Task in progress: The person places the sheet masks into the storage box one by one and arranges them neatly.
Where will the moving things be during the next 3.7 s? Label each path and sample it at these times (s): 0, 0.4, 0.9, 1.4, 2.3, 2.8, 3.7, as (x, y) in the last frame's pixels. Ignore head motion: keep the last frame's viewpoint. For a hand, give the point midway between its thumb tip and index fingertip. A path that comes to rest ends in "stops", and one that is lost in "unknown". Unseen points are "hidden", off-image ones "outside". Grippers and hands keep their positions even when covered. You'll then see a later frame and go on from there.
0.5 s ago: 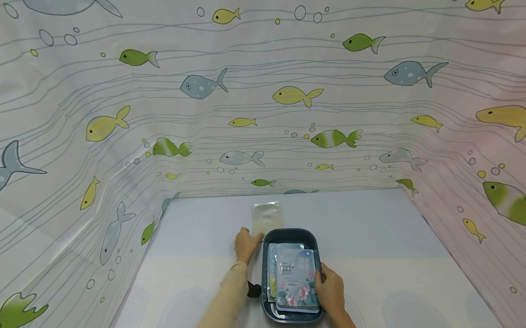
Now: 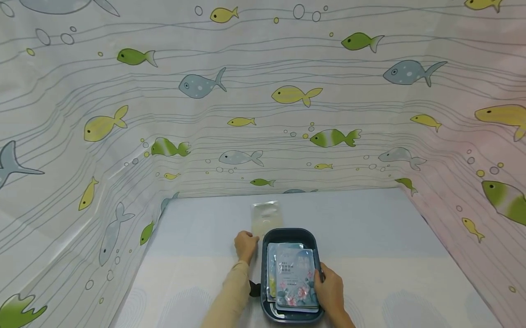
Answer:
silvery cream sheet mask packet: (266, 221) (263, 222) (258, 225) (253, 226) (273, 235) (288, 260) (297, 274)
left hand: (249, 239) (243, 240) (240, 244) (237, 248) (253, 259) (265, 277) (278, 301)

